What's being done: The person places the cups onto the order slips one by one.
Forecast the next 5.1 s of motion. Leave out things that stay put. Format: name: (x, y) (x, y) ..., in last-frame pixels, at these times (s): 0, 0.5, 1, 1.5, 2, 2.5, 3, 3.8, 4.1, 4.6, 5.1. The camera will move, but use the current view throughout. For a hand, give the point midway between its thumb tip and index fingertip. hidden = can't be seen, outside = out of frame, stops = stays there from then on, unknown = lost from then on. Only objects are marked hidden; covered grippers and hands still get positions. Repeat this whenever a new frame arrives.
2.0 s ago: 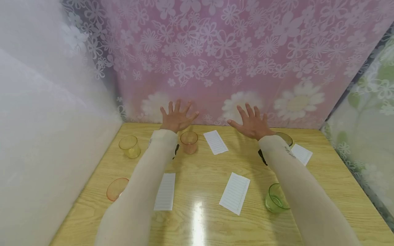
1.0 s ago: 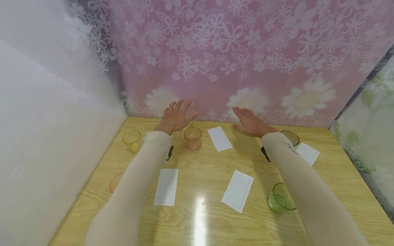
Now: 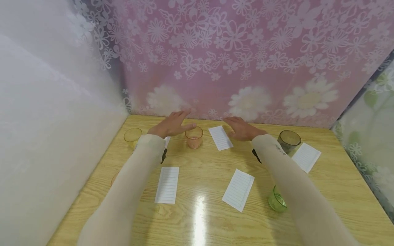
pink translucent cup: (194, 137) (194, 137) (194, 137) (194, 137) (194, 137) (199, 135) (205, 133) (211, 134) (213, 136) (215, 136) (216, 137)
white lined order slip: (220, 138) (220, 138) (220, 138) (220, 138) (220, 138) (219, 140) (220, 143) (217, 147) stops
left hand: (198, 117) (200, 125) (198, 130) (199, 133) (199, 133) (204, 131) (211, 130) (216, 131) (218, 132) (219, 133) (221, 134)
right hand: (229, 126) (228, 130) (228, 132) (228, 133) (227, 135) (227, 138) (226, 140) (224, 144) stops

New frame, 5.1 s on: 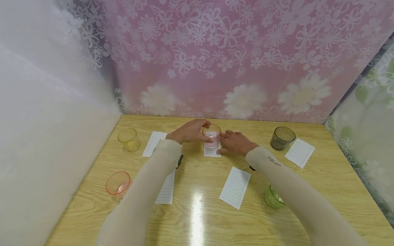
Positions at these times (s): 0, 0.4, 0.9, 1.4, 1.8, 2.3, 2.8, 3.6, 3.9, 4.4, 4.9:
green translucent cup: (273, 197) (273, 197) (273, 197) (273, 197) (273, 197) (273, 197) (273, 197) (273, 197) (273, 197) (279, 192) (276, 189)
left hand: (216, 133) (217, 133) (220, 125) (228, 125) (239, 144) (239, 168) (237, 179) (233, 185) stops
right hand: (221, 145) (221, 145) (227, 137) (240, 135) (253, 142) (266, 155) (272, 168) (280, 186) (281, 192) (280, 192) (275, 188)

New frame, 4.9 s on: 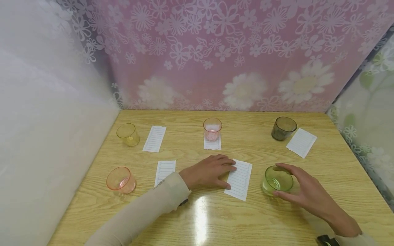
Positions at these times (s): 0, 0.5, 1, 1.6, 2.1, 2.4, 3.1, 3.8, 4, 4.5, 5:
green translucent cup: (278, 180) (267, 176) (257, 174) (249, 173) (248, 173) stops
left hand: (237, 178) (239, 178) (241, 179) (241, 178) (241, 178) (241, 178) (238, 173) (204, 147) (191, 144) (162, 140) (144, 149)
right hand: (277, 178) (267, 174) (258, 172) (250, 170) (249, 170) (249, 169) (249, 164) (224, 153) (214, 153) (194, 162) (181, 169)

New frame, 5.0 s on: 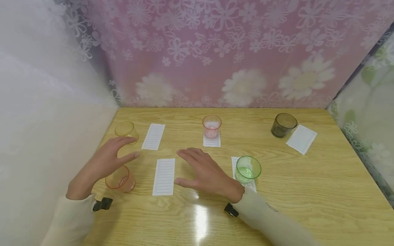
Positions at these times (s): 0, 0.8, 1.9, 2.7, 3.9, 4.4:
pink translucent cup: (121, 179) (121, 179) (120, 177) (135, 173) (156, 173) (156, 173)
white lined order slip: (164, 177) (164, 177) (163, 176) (161, 179) (159, 184) (159, 184)
left hand: (143, 147) (130, 167) (131, 174) (147, 169) (165, 172) (165, 172)
right hand: (181, 167) (172, 175) (173, 177) (171, 179) stops

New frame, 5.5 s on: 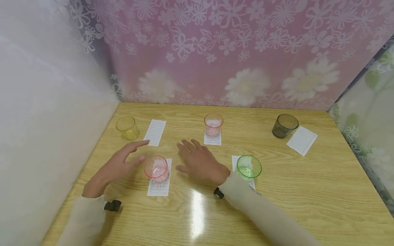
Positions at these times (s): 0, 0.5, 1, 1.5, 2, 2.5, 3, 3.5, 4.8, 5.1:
yellow translucent cup: (127, 128) (127, 128) (127, 128) (127, 128) (127, 128) (127, 128) (126, 128) (126, 128) (149, 127) (155, 129)
white lined order slip: (155, 133) (155, 133) (155, 133) (155, 133) (155, 133) (154, 133) (153, 133) (155, 133) hidden (161, 139)
left hand: (152, 149) (136, 132) (124, 118) (123, 119) (127, 122) (130, 123) (130, 124) (131, 123) (154, 123) (161, 125)
right hand: (181, 155) (180, 139) (174, 134) (170, 133) (165, 133) stops

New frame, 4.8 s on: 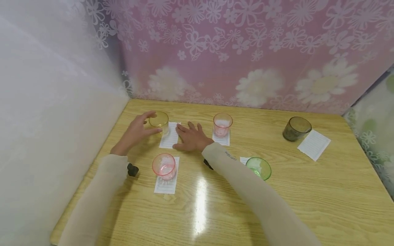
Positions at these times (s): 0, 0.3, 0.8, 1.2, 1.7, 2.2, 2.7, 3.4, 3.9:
yellow translucent cup: (159, 124) (165, 126) (168, 127) stops
left hand: (163, 120) (169, 123) (172, 124) (172, 124) (171, 122) (171, 111) (182, 102) (214, 98) (238, 98)

